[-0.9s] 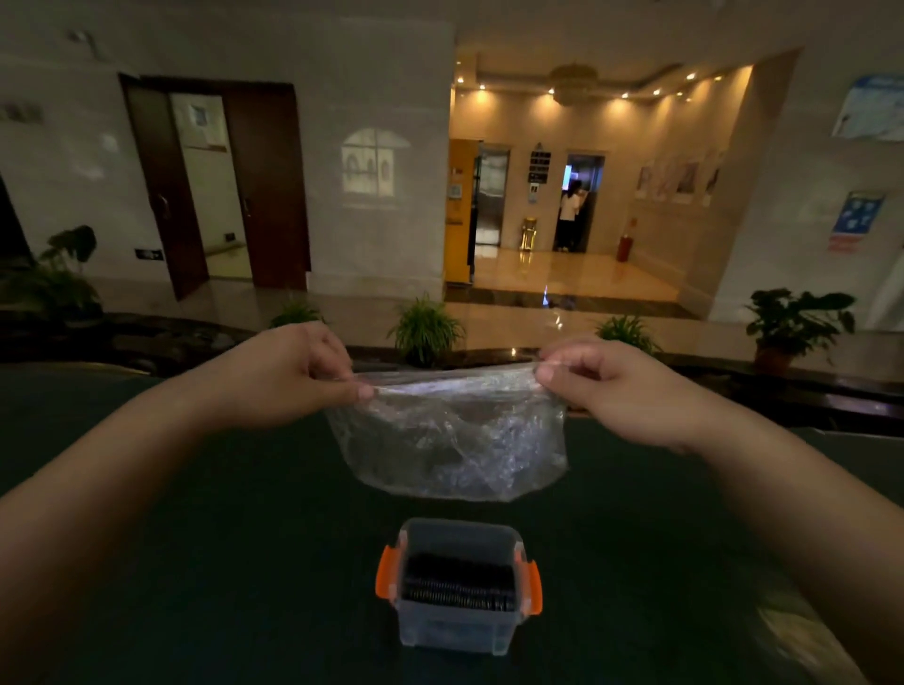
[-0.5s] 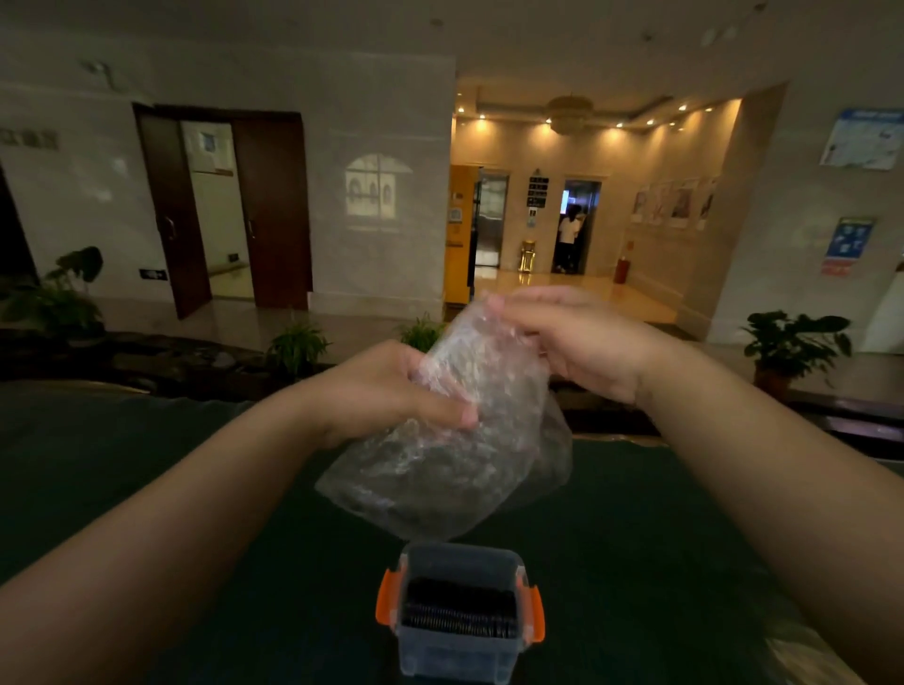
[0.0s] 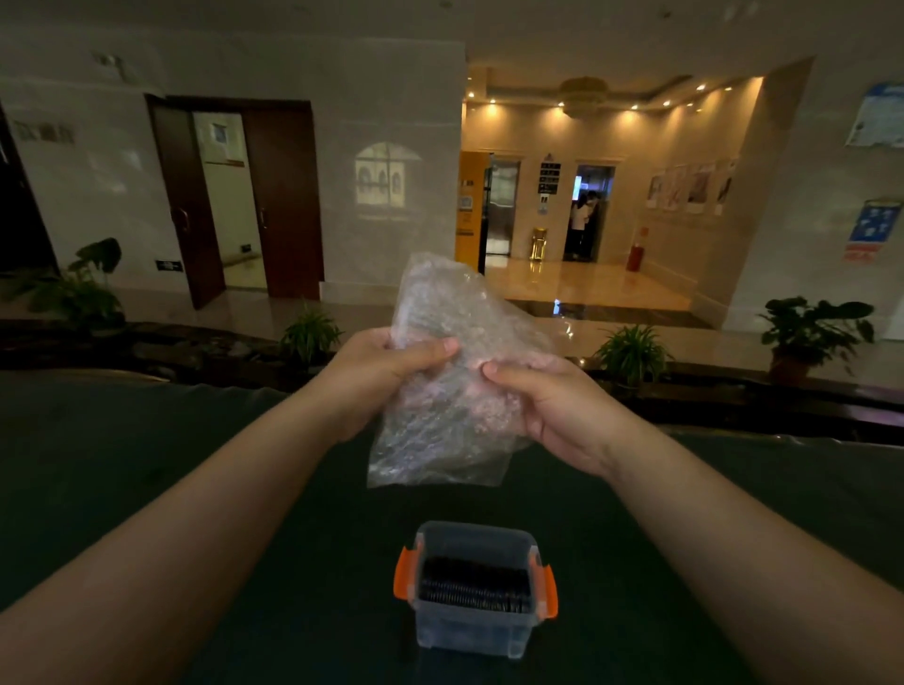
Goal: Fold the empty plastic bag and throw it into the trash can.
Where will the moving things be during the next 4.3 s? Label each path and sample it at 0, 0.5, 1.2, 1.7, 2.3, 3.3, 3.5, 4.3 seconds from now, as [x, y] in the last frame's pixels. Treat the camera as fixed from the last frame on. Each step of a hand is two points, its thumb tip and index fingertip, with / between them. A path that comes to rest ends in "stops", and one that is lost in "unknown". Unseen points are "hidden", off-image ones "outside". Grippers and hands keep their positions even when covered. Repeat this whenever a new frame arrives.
clear plastic bag: [449, 374] [446, 389] [420, 509] [423, 577] [439, 498] [483, 554] [538, 583] outside
left hand: [453, 362]/[450, 351] [389, 351]/[414, 353] [391, 533]/[386, 469] [407, 555]/[424, 550] [415, 497]/[422, 473] [458, 551]/[461, 541] [531, 572]/[532, 567] outside
right hand: [484, 370]/[472, 365] [517, 355]/[485, 353] [471, 467]/[457, 488] [422, 571]/[416, 527] [461, 501]/[450, 495] [500, 537]/[506, 527] [549, 571]/[544, 565] outside

